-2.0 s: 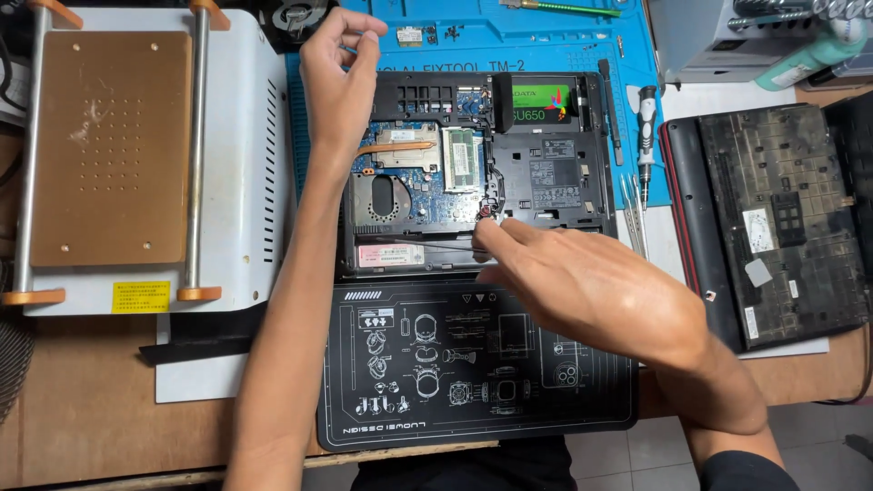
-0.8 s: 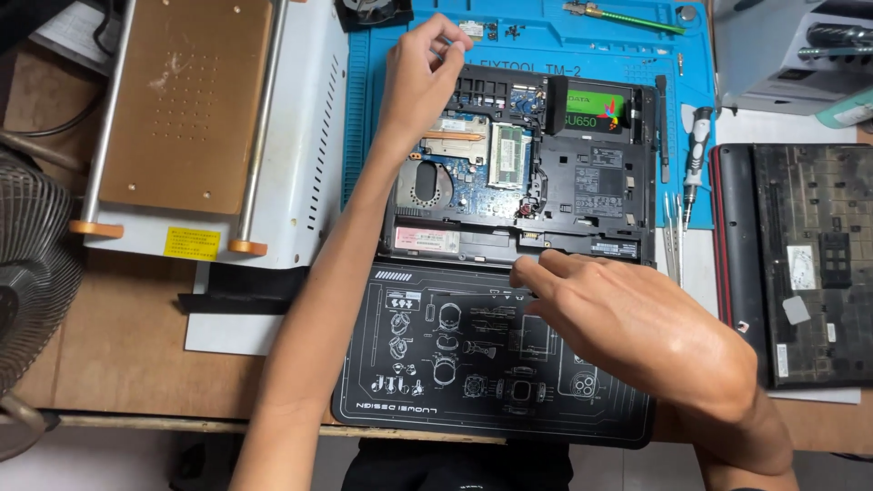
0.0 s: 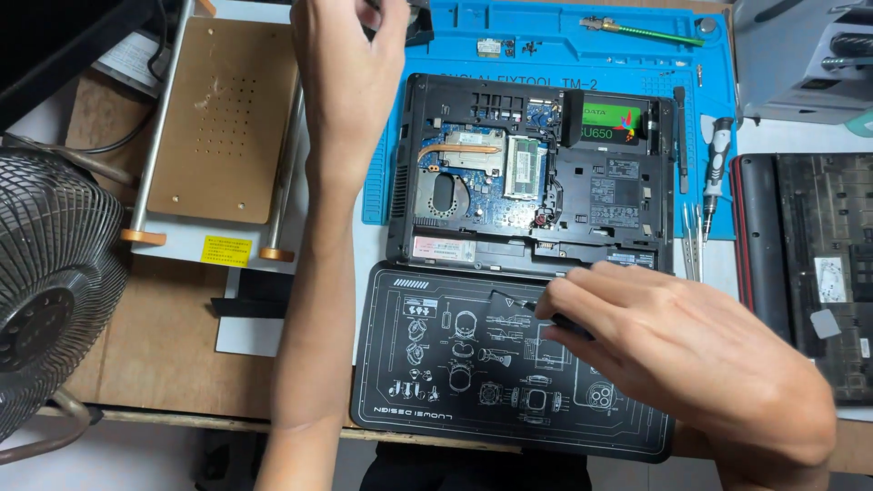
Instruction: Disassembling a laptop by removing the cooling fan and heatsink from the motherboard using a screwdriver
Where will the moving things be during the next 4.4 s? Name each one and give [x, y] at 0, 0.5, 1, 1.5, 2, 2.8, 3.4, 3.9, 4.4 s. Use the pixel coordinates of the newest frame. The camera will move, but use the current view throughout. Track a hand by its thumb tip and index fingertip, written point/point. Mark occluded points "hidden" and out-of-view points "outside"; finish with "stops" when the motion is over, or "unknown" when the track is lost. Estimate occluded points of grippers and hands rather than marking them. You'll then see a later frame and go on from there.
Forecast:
black screwdriver with blue cap: [548, 314] [545, 315] [545, 309] [577, 323] [657, 226] [543, 183] [506, 138] [518, 113] [508, 126]
silver laptop cooling fan: [413, 20] [413, 20] [412, 23] [440, 41] [464, 94] [534, 211] [481, 152] [453, 138] [448, 156]
left hand: outside/[380, 6] [397, 56]/[388, 15] [405, 42]/[408, 43] [414, 6]/[420, 9] [478, 13]/[480, 26] [589, 61]/[610, 88] [468, 168]/[463, 107] [423, 153]/[425, 119] [395, 144]/[413, 123]
right hand: [559, 335]/[578, 325] [550, 334]/[574, 331] [550, 325]/[578, 323] [581, 352]/[589, 329] [644, 252]/[641, 256] [521, 249]/[531, 166] [468, 195]/[483, 124] [468, 143]/[476, 121] [460, 155]/[469, 145]

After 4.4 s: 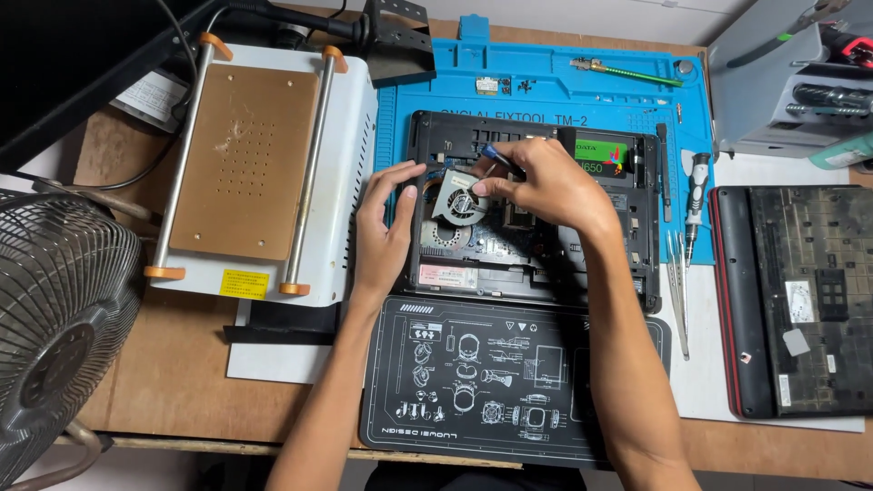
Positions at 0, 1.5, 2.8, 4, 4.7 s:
black screwdriver with blue cap: [513, 168] [609, 97] [590, 90] [557, 102] [543, 103]
silver laptop cooling fan: [461, 199] [448, 230] stops
left hand: [409, 185]/[425, 164] [438, 204]/[448, 205] [439, 204]/[447, 185] stops
right hand: [470, 194]/[476, 183] [589, 93]/[577, 72] [582, 94]/[568, 90] [567, 118]/[535, 95] [542, 110]/[525, 96]

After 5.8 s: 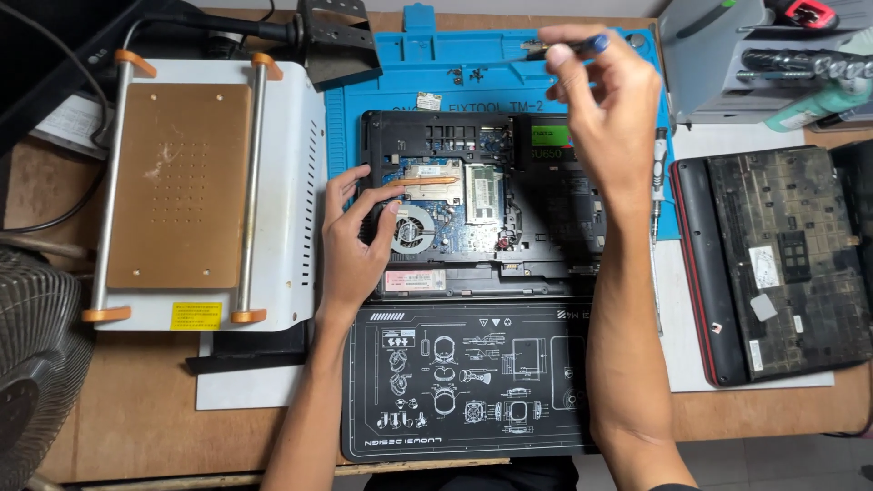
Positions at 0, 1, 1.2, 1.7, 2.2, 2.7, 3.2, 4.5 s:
black screwdriver with blue cap: [554, 52] [710, 58] [703, 62] [606, 62] [486, 124] [478, 129] [473, 131] [453, 168]
left hand: [392, 205]/[403, 192] [397, 202]/[405, 189] [396, 203]/[404, 190] [392, 201]/[398, 187] [394, 208]/[376, 185] [380, 204]/[379, 197] [379, 203]/[380, 200] [380, 225]/[402, 199]
right hand: [555, 45]/[541, 39] [736, 44]/[726, 36] [728, 47]/[722, 37] [667, 37]/[680, 20] [538, 98]/[554, 76] [527, 106]/[545, 81] [515, 105]/[532, 89] [458, 153]/[455, 141]

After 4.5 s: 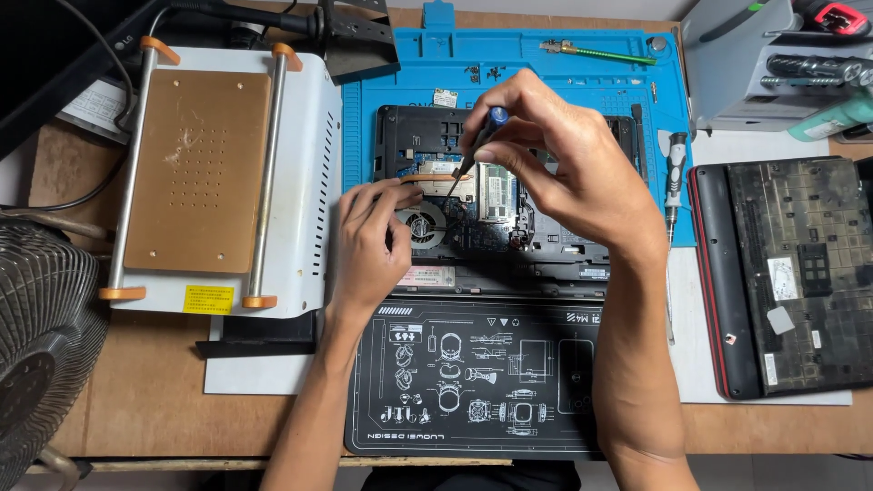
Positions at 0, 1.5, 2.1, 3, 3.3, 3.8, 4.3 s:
black screwdriver with blue cap: [469, 160] [449, 163] [444, 165] [475, 187] [474, 188] [467, 182] [465, 184]
left hand: [392, 218]/[416, 193] [393, 221]/[419, 205] [399, 217]/[421, 207] [406, 214]/[429, 212] [407, 216]/[431, 212] [411, 222]/[439, 215] [413, 225]/[441, 217]
right hand: [475, 145]/[472, 132] [438, 152]/[462, 120] [434, 147]/[461, 116] [453, 207]/[464, 209] stops

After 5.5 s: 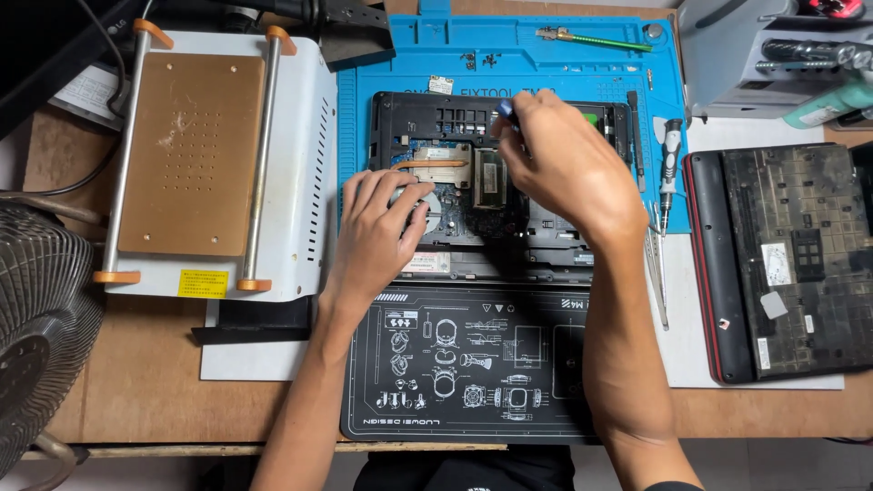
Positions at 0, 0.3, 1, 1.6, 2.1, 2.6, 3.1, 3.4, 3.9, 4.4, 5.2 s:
black screwdriver with blue cap: [516, 128] [552, 109] [604, 86] [588, 87] [579, 86] [576, 86] [576, 87] [579, 87] [585, 84] [582, 79] [574, 81]
left hand: [423, 203]/[433, 191] [423, 192]/[440, 194] [429, 201]/[448, 199] [437, 192]/[433, 196] [439, 192]/[436, 189] [442, 196]/[438, 189] [442, 194]/[438, 189] [425, 200]/[440, 190] stops
right hand: [506, 131]/[509, 136] [549, 113]/[553, 131] [603, 92]/[590, 105] [588, 94]/[573, 106] [576, 94]/[569, 104] [567, 94]/[573, 107] [556, 100]/[565, 107] [561, 98]/[568, 105] [571, 91]/[577, 111] [579, 89]/[564, 88] [558, 91]/[562, 94]

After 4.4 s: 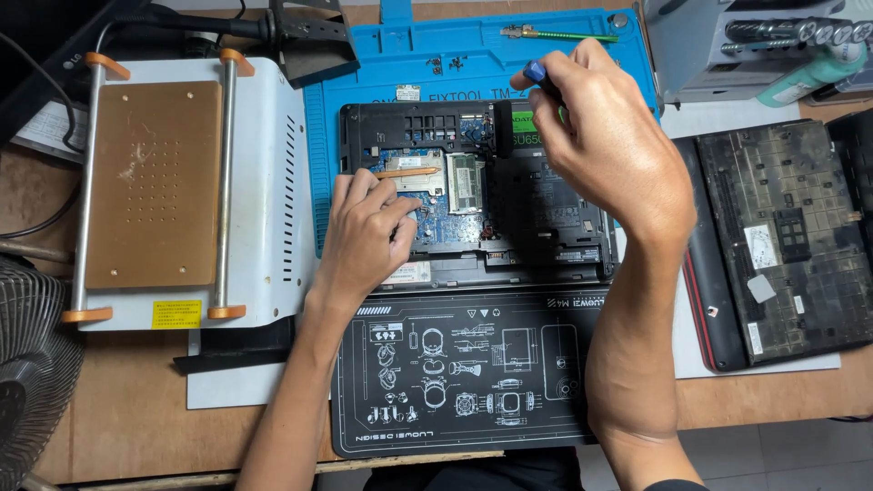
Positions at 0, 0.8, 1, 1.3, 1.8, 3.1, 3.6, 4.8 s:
black screwdriver with blue cap: [540, 80] [530, 83] [522, 82] [521, 79] [526, 79] [510, 71] [491, 101] [484, 339]
left hand: [405, 212]/[417, 203] [399, 211]/[419, 200] [398, 210]/[419, 202] [397, 210]/[418, 204] [396, 212]/[419, 203] [396, 208]/[417, 203] [395, 208]/[416, 203] [412, 170]/[427, 185]
right hand: [538, 91]/[524, 90] [516, 95]/[521, 97] [510, 96]/[519, 107] [507, 94]/[514, 102] [513, 92]/[525, 105] [497, 78]/[546, 121] [501, 121]/[483, 88] [509, 473]/[465, 475]

